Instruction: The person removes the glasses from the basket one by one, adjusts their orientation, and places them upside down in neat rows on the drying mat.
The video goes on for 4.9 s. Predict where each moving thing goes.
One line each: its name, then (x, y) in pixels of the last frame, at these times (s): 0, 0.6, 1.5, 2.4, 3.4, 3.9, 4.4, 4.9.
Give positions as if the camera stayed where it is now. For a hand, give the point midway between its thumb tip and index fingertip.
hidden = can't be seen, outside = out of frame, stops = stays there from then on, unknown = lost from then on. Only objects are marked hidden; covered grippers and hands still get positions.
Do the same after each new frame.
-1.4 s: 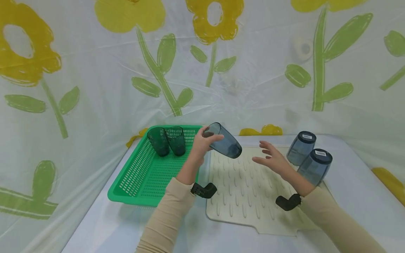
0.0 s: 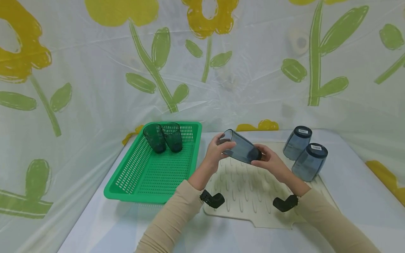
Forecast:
translucent blue drinking glass: (240, 147) (247, 148) (250, 147) (250, 140) (260, 136) (263, 139) stops
left hand: (228, 138) (230, 141) (231, 150) (222, 146) (186, 128) (169, 128) (159, 129) (153, 130)
right hand: (251, 153) (258, 153) (263, 142) (260, 129) (265, 124) (266, 128) (265, 130) (263, 131)

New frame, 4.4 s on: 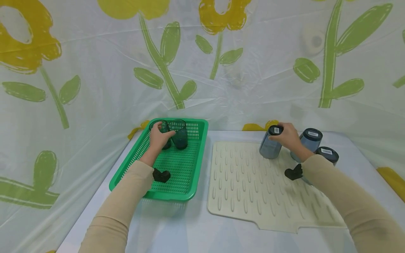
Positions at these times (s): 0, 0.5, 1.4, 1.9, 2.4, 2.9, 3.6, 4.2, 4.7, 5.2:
translucent blue drinking glass: (162, 136) (162, 136) (162, 136) (162, 136) (162, 136) (162, 136) (160, 135) (156, 129) (154, 123) (154, 114)
left hand: (166, 126) (160, 126) (152, 130) (153, 129) (154, 128) (154, 127) (154, 127) (148, 120) (146, 112) (146, 104)
right hand: (274, 131) (272, 131) (276, 134) (279, 140) (277, 154) (277, 166) (278, 171) (276, 169) (276, 167) unknown

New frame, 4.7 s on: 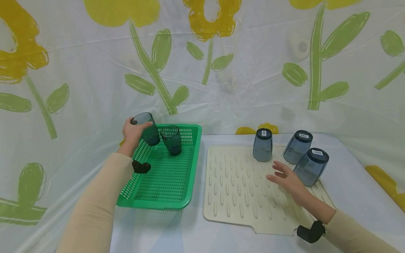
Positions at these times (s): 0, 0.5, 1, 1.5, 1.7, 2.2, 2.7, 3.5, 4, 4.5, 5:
translucent blue drinking glass: (147, 129) (147, 121) (153, 114) (169, 114) (175, 116) (189, 120) (200, 125) (214, 132) (222, 136) (230, 141) (236, 144)
left hand: (138, 118) (138, 110) (143, 103) (158, 103) (163, 105) (176, 110) (186, 116) (198, 122) (206, 126) (214, 131) (219, 136)

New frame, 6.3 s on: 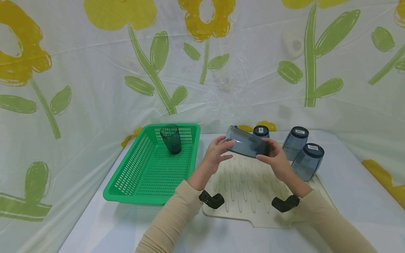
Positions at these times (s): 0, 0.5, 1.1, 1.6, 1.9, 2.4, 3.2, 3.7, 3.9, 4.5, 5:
translucent blue drinking glass: (247, 143) (254, 142) (262, 143) (267, 149) (268, 151) (268, 159) (266, 162) stops
left hand: (228, 139) (232, 143) (225, 140) (208, 132) (193, 128) (174, 128) (165, 132) stops
right hand: (258, 148) (267, 143) (273, 136) (276, 137) (275, 140) (270, 146) (265, 152) (265, 153) (265, 152) (265, 151) (252, 163)

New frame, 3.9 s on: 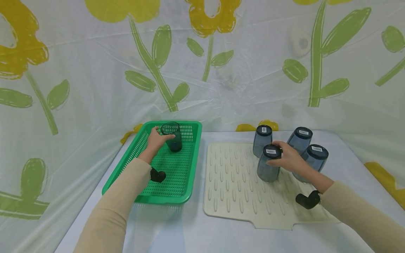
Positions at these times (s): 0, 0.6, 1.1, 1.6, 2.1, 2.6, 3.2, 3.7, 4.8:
translucent blue drinking glass: (172, 137) (172, 137) (172, 137) (172, 137) (173, 136) (173, 137) (171, 130) (175, 123) (202, 124)
left hand: (164, 130) (164, 130) (166, 130) (168, 129) (168, 129) (167, 129) (163, 121) (162, 115) (184, 114)
right hand: (269, 153) (270, 152) (256, 164) (245, 172) (242, 177) (241, 179) (240, 177) (239, 170) (235, 150)

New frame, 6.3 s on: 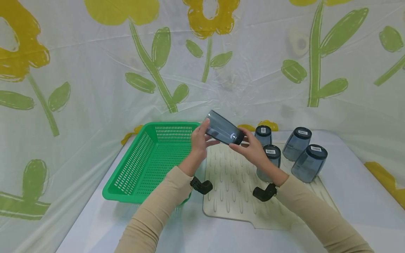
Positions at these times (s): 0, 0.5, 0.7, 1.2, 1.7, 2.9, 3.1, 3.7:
translucent blue drinking glass: (225, 129) (227, 131) (227, 132) (230, 134) (234, 134) (237, 135) (237, 136) (232, 134)
left hand: (210, 122) (210, 124) (211, 125) (212, 128) (213, 132) (218, 145) (215, 141) (197, 137)
right hand: (234, 137) (234, 139) (234, 140) (237, 140) (243, 139) (251, 130) (249, 129) (239, 123)

